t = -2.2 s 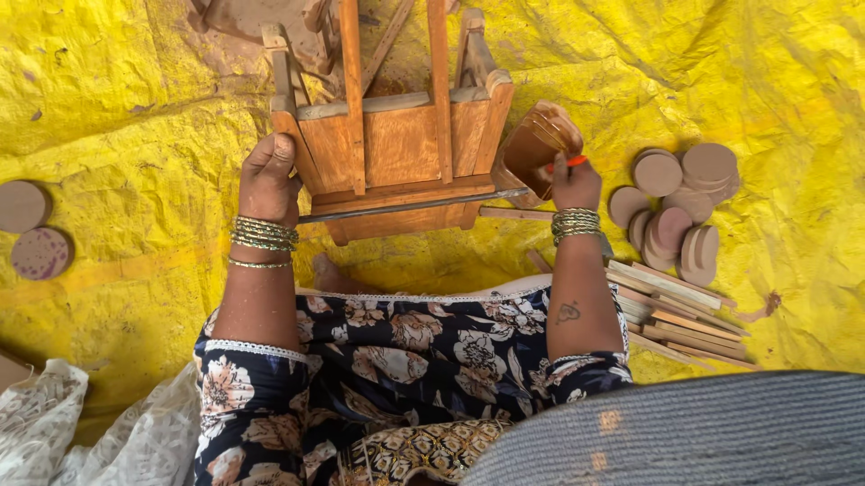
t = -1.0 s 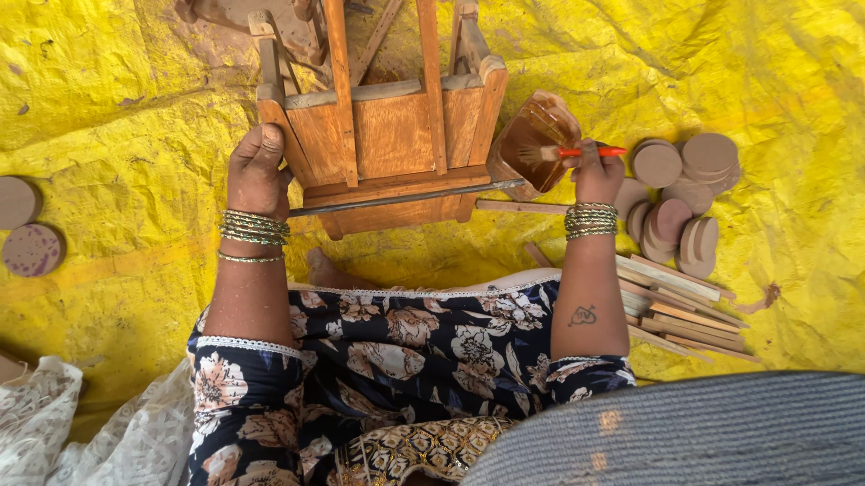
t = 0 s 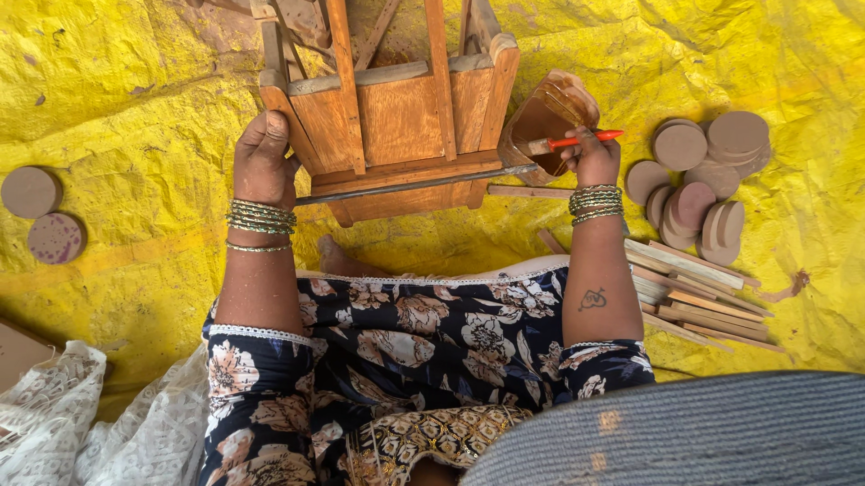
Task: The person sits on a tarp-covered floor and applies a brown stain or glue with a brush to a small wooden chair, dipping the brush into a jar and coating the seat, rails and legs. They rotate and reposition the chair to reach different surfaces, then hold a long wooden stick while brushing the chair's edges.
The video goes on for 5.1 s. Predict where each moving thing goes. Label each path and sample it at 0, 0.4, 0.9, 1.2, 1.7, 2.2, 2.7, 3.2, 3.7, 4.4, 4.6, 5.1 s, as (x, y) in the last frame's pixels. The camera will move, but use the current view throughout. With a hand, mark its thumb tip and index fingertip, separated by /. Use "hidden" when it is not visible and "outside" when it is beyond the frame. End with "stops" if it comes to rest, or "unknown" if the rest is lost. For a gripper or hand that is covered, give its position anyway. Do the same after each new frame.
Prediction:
small wooden chair-like frame with long poles: (399, 119) (399, 117) (393, 123) (397, 123) (403, 122) (366, 124) (371, 119) (362, 129) (348, 121) (342, 131) stops
orange-handled paintbrush: (568, 142) (565, 139) (563, 144) (586, 137) (560, 179) (464, 200) (494, 188) (465, 195) (439, 222) (388, 226) (404, 226) (392, 226)
left hand: (273, 115)/(290, 109) (277, 114)/(291, 107) (271, 121)/(286, 113) (275, 122)/(291, 115) (279, 121)/(296, 116) (236, 123)/(255, 118) (242, 126)/(261, 125) (235, 128)/(253, 124) (214, 125)/(234, 118) (215, 134)/(234, 130) stops
right hand: (583, 126)/(575, 127) (584, 125)/(576, 126) (581, 130)/(570, 134) (612, 122)/(596, 129) (591, 170)/(583, 184) (466, 198)/(473, 201) (489, 187)/(491, 193) (475, 192)/(478, 197) (441, 232)/(449, 226) (394, 246)/(384, 233) (406, 247)/(397, 235) (388, 252)/(382, 244)

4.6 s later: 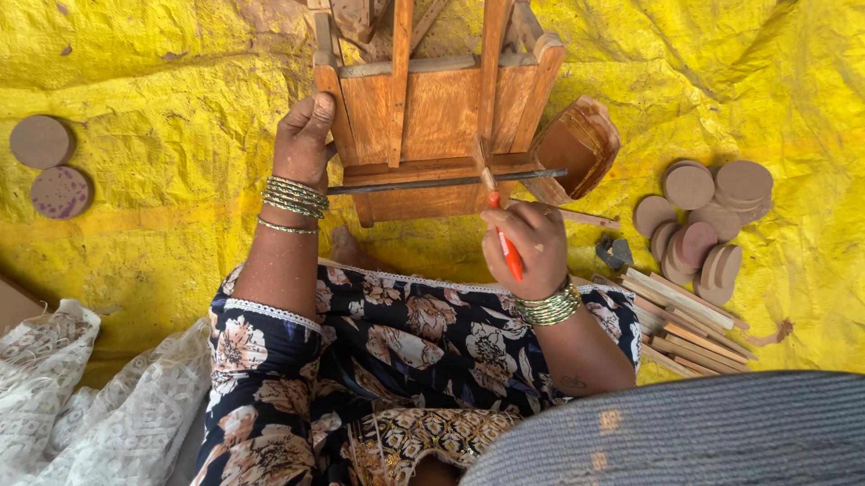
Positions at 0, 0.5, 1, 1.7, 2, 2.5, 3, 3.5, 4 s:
orange-handled paintbrush: (496, 208) (478, 207) (484, 212) (470, 207) (452, 202) (457, 191) (445, 196) (457, 188) (453, 192)
right hand: (493, 228)/(489, 215) (470, 232)/(467, 223) (475, 229)/(472, 219) (475, 225)/(477, 217) (463, 198)/(461, 208) (459, 189)/(462, 196) (446, 197)/(458, 205) (458, 200)/(465, 204) (458, 190)/(466, 201)

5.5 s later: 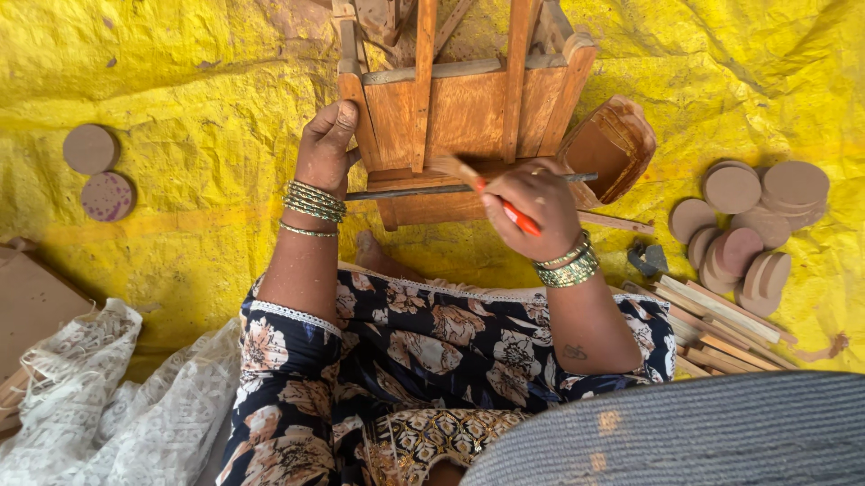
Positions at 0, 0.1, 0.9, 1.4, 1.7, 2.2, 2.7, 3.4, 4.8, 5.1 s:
orange-handled paintbrush: (488, 192) (501, 201) (457, 212) (522, 163) (455, 195) (461, 183) (479, 178) (452, 213) (490, 206) (463, 205)
right hand: (486, 197)/(491, 199) (497, 198)/(502, 206) (456, 218)/(464, 222) (509, 183)/(517, 177) (453, 205)/(458, 198) (459, 199)/(463, 177) (473, 196)/(472, 181) (448, 218)/(447, 213) (482, 210)/(480, 212) (464, 209)/(462, 213)

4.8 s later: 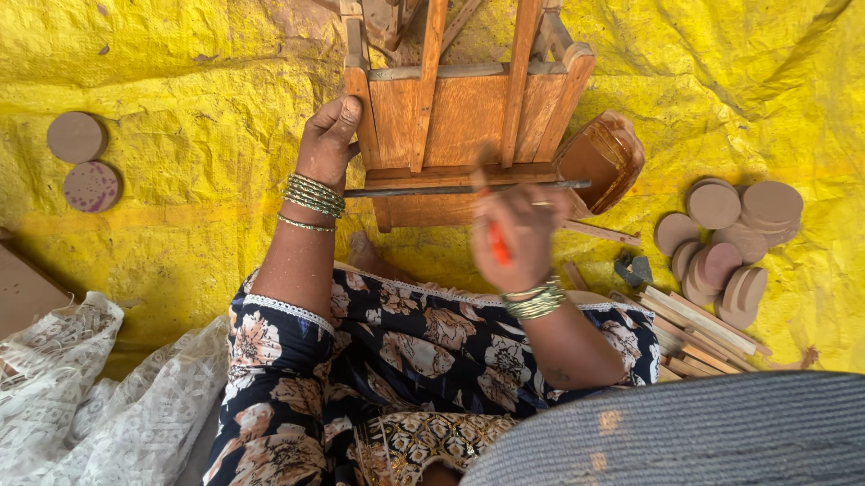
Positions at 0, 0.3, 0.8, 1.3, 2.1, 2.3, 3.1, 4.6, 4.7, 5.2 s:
small wooden chair-like frame with long poles: (468, 119) (467, 121) (469, 121) (469, 122) (466, 121) (467, 123) (448, 127) (458, 123) stops
orange-handled paintbrush: (488, 205) (462, 203) (447, 221) (548, 185) (502, 204) (558, 211) (579, 172) (501, 202) (499, 201) (451, 215)
left hand: (353, 103)/(366, 104) (353, 107)/(364, 107) (355, 106)/(368, 105) (356, 106)/(369, 102) (353, 106)/(365, 108) (350, 108)/(362, 111) (334, 113)/(347, 110) (344, 108)/(358, 107) stops
right hand: (480, 209)/(477, 210) (463, 207)/(460, 211) (448, 219)/(449, 226) (541, 203)/(538, 192) (495, 208)/(497, 211) (547, 209)/(550, 209) (580, 169)/(574, 171) (492, 196)/(490, 193) (495, 199)/(492, 194) (452, 231)/(448, 218)

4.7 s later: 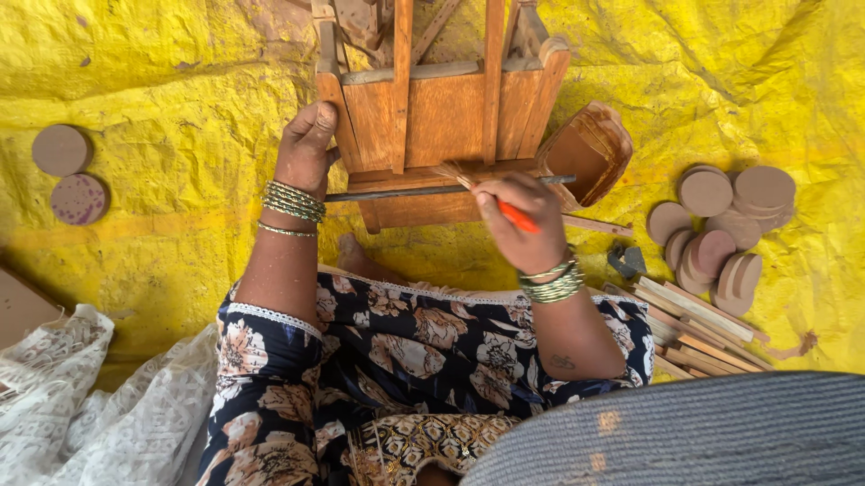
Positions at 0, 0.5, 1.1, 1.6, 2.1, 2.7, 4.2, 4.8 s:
small wooden chair-like frame with long poles: (445, 117) (445, 118) (452, 115) (455, 120) (460, 120) (461, 126) (422, 140) (427, 147)
orange-handled paintbrush: (488, 197) (439, 213) (397, 191) (409, 180) (395, 226) (428, 231) (591, 175) (611, 175)
left hand: (328, 108)/(342, 106) (329, 107)/(341, 107) (342, 101)/(355, 100) (350, 105)/(364, 102) (357, 106)/(369, 101) (359, 109)/(371, 104) (312, 107)/(333, 87) (319, 104)/(338, 85)
right hand: (483, 195)/(480, 190) (441, 230)/(436, 216) (391, 213)/(381, 203) (402, 192)/(392, 185) (391, 235)/(382, 223) (423, 241)/(421, 222) (583, 164)/(593, 165) (623, 153)/(609, 172)

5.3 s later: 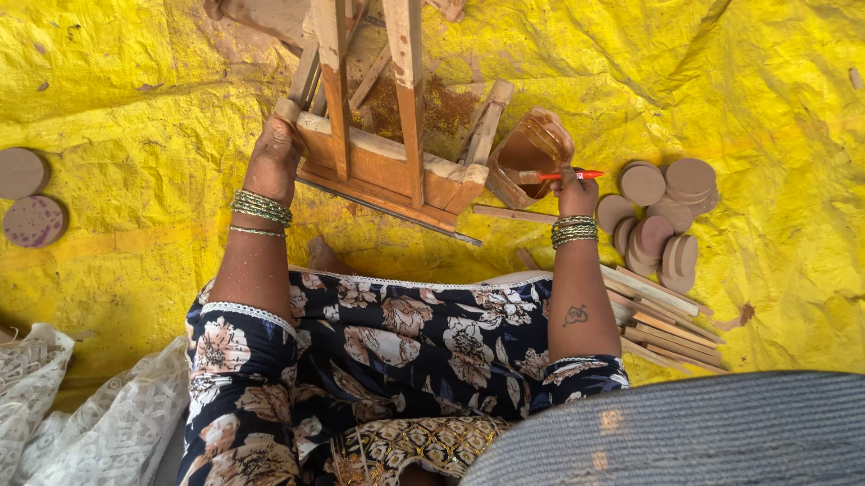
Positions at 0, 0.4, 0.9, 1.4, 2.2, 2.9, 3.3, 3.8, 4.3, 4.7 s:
small wooden chair-like frame with long poles: (381, 153) (381, 156) (391, 149) (418, 145) stops
orange-handled paintbrush: (554, 177) (555, 177) (577, 167) (590, 125) (411, 61) (437, 67) (418, 72) (444, 67) (451, 87) (455, 47)
left hand: (280, 113)/(300, 100) (282, 113)/(299, 95) (288, 114)/(304, 102) (306, 110)/(326, 109) (322, 113)/(331, 104) stops
right hand: (564, 151)/(553, 164) (567, 152)/(560, 160) (611, 167)/(596, 172) (639, 121)/(614, 130) (436, 19)/(440, 25) (429, 63)/(435, 61) (415, 61)/(422, 67) (440, 51)/(440, 52) (450, 49)/(456, 55) (470, 18)/(465, 36)

